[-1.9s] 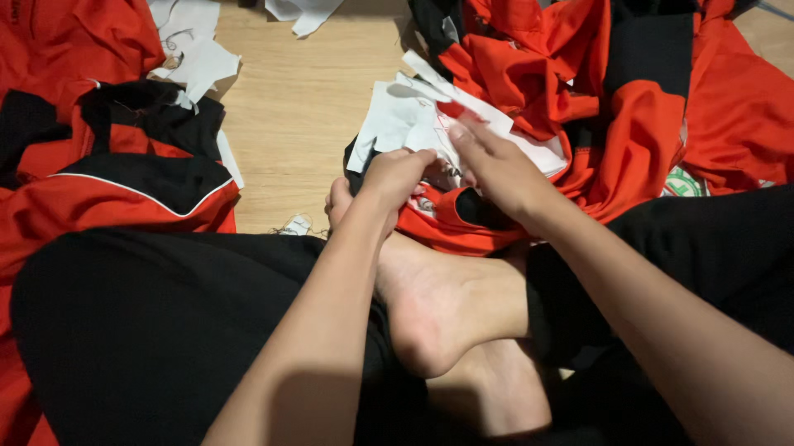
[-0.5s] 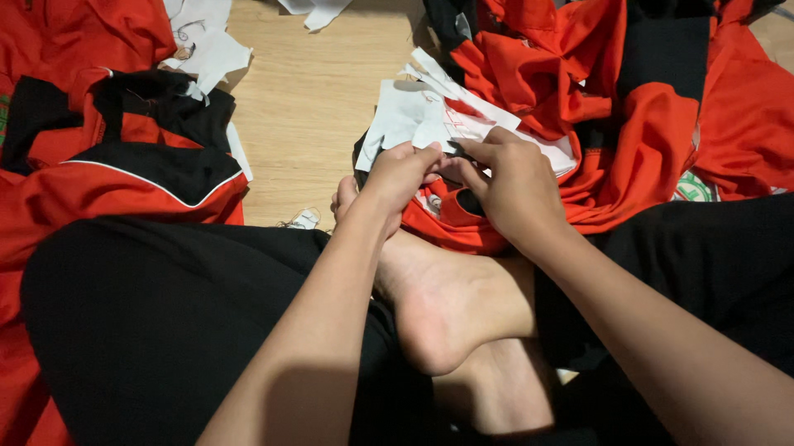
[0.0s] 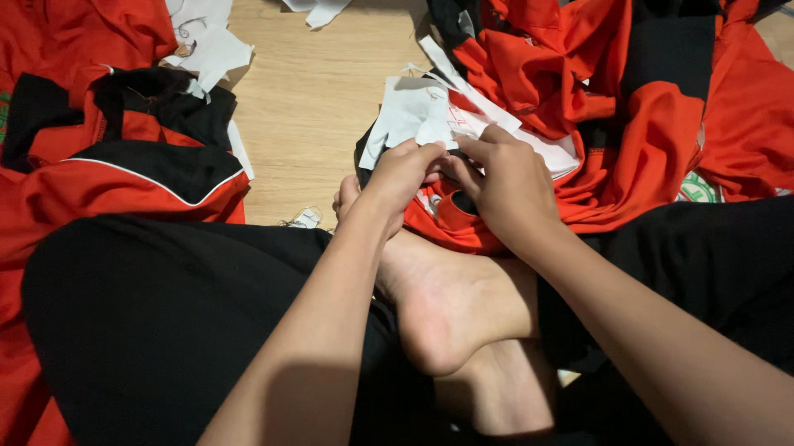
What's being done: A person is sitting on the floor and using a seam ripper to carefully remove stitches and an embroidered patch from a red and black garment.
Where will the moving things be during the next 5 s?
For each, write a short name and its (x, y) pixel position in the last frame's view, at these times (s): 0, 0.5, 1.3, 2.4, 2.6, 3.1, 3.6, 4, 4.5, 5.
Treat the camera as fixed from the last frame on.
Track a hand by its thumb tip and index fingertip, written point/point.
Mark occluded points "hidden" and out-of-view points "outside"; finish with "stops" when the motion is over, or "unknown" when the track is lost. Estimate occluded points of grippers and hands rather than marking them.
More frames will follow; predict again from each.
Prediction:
black thread snips: (459, 155) (460, 143) (465, 160) (506, 156) (538, 154) (486, 154) (440, 192) (480, 194) (474, 188) (475, 158)
red and black garment with embroidery backing: (558, 114) (557, 112) (556, 115) (565, 110) (565, 110) (521, 91) (516, 105) (532, 112) (536, 114) (539, 116)
torn white backing scrap: (407, 115) (405, 116) (400, 111) (378, 90) (318, 90) (324, 160) stops
left hand: (449, 146)/(450, 152) (439, 140)/(443, 149) (435, 139)/(430, 150) (394, 137)/(366, 128) (400, 149)/(393, 94) (421, 185)/(375, 159) (411, 171)/(394, 169) (451, 153)/(446, 158) (443, 170)/(441, 176) (443, 169)/(445, 169)
right hand: (452, 159)/(454, 155) (454, 154)/(456, 143) (449, 168)/(457, 149) (500, 170)/(500, 147) (526, 150)/(520, 142) (488, 164)/(484, 160) (432, 202)/(430, 193) (470, 203)/(466, 199) (486, 194)/(483, 191) (460, 169)/(450, 166)

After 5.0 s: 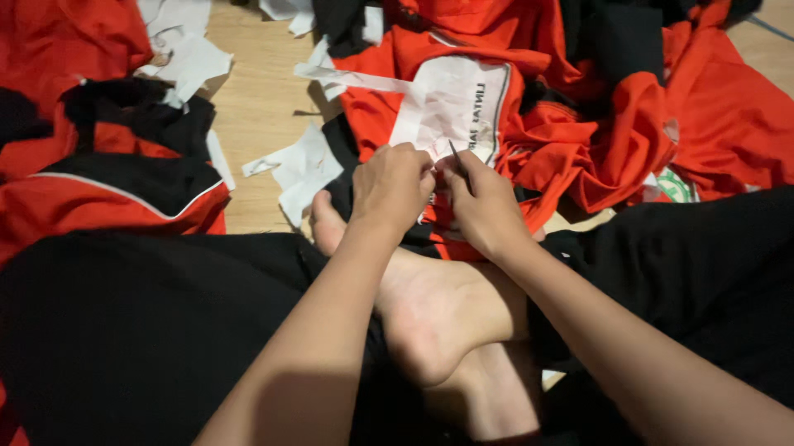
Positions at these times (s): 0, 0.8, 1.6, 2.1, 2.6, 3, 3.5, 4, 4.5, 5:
black thread snips: (458, 161) (445, 164) (466, 165) (466, 165) (465, 168) (446, 171) (466, 161) (462, 164) (470, 179) (460, 178)
left hand: (427, 173)/(429, 173) (425, 165)/(426, 169) (440, 191)/(440, 179) (439, 174)/(441, 179) (442, 165)/(444, 166) (427, 191)/(432, 152) (436, 187)/(431, 152) (441, 175)/(443, 173) (437, 177)/(440, 176) (438, 170)/(435, 173)
right hand: (444, 172)/(434, 169) (447, 186)/(446, 180) (462, 178)/(459, 175) (469, 179)/(464, 177) (456, 186)/(454, 175) (448, 189)/(447, 181) (451, 172)/(449, 175) (460, 182)/(472, 150) (477, 199)/(475, 176) (468, 192)/(463, 174)

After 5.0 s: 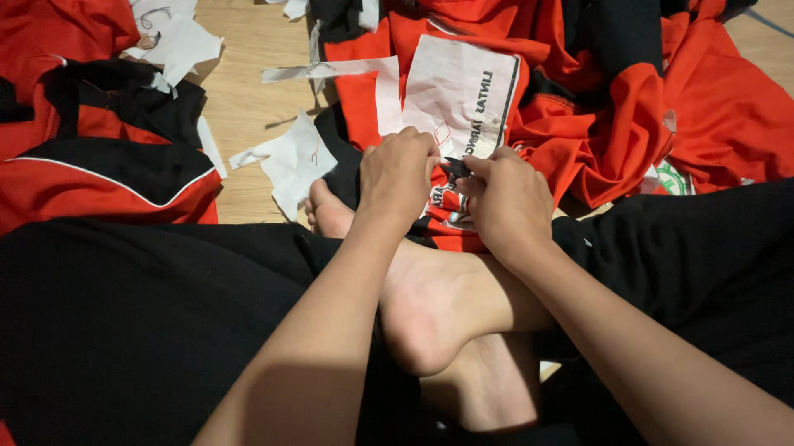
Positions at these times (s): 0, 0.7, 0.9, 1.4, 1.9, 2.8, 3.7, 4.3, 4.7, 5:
left hand: (436, 160)/(433, 164) (436, 163)/(435, 164) (433, 162)/(431, 165) (422, 159)/(425, 166) (408, 149)/(416, 152) (424, 159)/(428, 161) (418, 161)/(429, 154) (421, 153)/(428, 148) (434, 159)/(417, 144) (425, 157)/(426, 150)
right hand: (466, 183)/(461, 164) (464, 180)/(459, 171) (466, 183)/(460, 176) (461, 187)/(454, 176) (456, 174)/(454, 151) (458, 186)/(455, 171) (461, 184)/(456, 171) (460, 187)/(456, 172) (457, 174)/(463, 162) (460, 179)/(442, 149)

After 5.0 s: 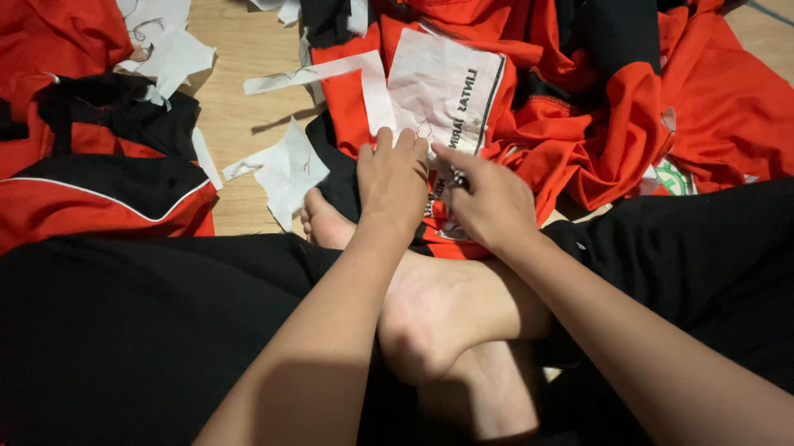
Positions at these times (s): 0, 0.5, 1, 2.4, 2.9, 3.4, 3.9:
black thread snips: (458, 177) (445, 174) (448, 179) (457, 196) (457, 196) (457, 196) (455, 179)
left hand: (420, 162)/(420, 155) (406, 151)/(404, 165) (430, 169)/(436, 152) (412, 174)/(425, 168) (413, 176)/(426, 168) (417, 176)/(423, 167) (426, 194)/(397, 157)
right hand: (454, 185)/(435, 154) (444, 187)/(431, 162) (440, 193)/(434, 161) (498, 229)/(375, 213) (504, 245)/(378, 232) (398, 259)/(398, 235) (443, 195)/(446, 170)

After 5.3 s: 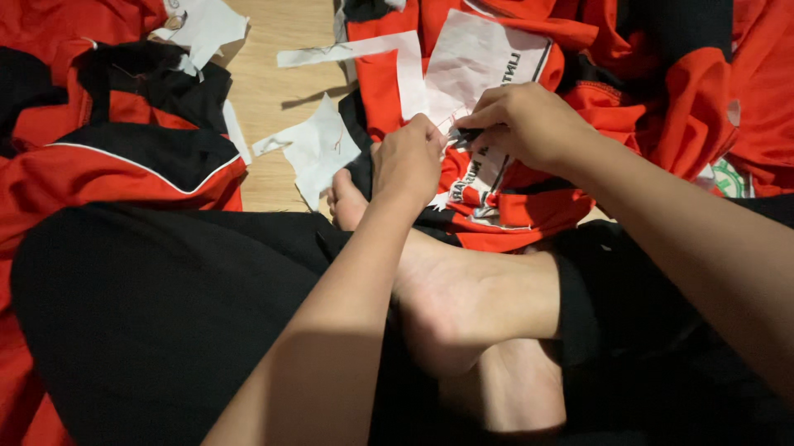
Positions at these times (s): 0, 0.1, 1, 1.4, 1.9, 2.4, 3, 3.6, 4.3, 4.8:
black thread snips: (465, 134) (461, 137) (455, 135) (456, 140) (485, 150) (473, 163) (457, 164) (452, 156) (465, 155) (458, 155)
red and black garment with embroidery backing: (546, 89) (545, 90) (545, 88) (547, 97) (562, 99) (555, 99) (554, 99) (554, 99) (567, 92) (565, 96)
left hand: (439, 139)/(439, 150) (441, 139)/(440, 151) (447, 138)/(444, 142) (412, 107)/(411, 122) (433, 157)/(432, 156) (414, 163)/(403, 150) (424, 153)/(427, 147) (425, 149)/(429, 150) (436, 145)/(441, 149) (432, 146)/(440, 142)
right hand: (473, 146)/(463, 127) (470, 149)/(459, 132) (461, 148)/(454, 139) (453, 151)/(444, 138) (491, 169)/(482, 134) (454, 172)/(455, 142) (453, 183)/(454, 160) (452, 172)/(453, 158) (463, 170)/(471, 159) (456, 166)/(463, 166)

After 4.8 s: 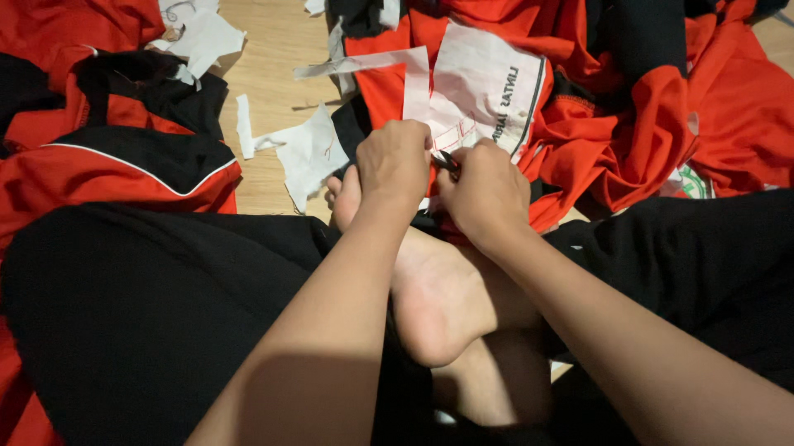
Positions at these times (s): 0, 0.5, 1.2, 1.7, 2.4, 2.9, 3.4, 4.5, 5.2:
black thread snips: (447, 161) (445, 159) (445, 157) (445, 154) (444, 134) (434, 136) (463, 128) (449, 144) (444, 166)
left hand: (421, 153)/(429, 150) (420, 152)/(429, 157) (425, 147)/(427, 147) (425, 146)/(428, 148) (419, 136)/(418, 140) (412, 130)/(415, 136) (387, 125)/(390, 126) (418, 147)/(410, 154) (420, 141)/(418, 145)
right hand: (445, 171)/(451, 171) (448, 173)/(451, 175) (446, 170)/(448, 162) (447, 165)/(446, 158) (453, 144)/(440, 133) (442, 143)/(433, 132) (458, 138)/(451, 119) (440, 147)/(450, 131) (443, 183)/(441, 161)

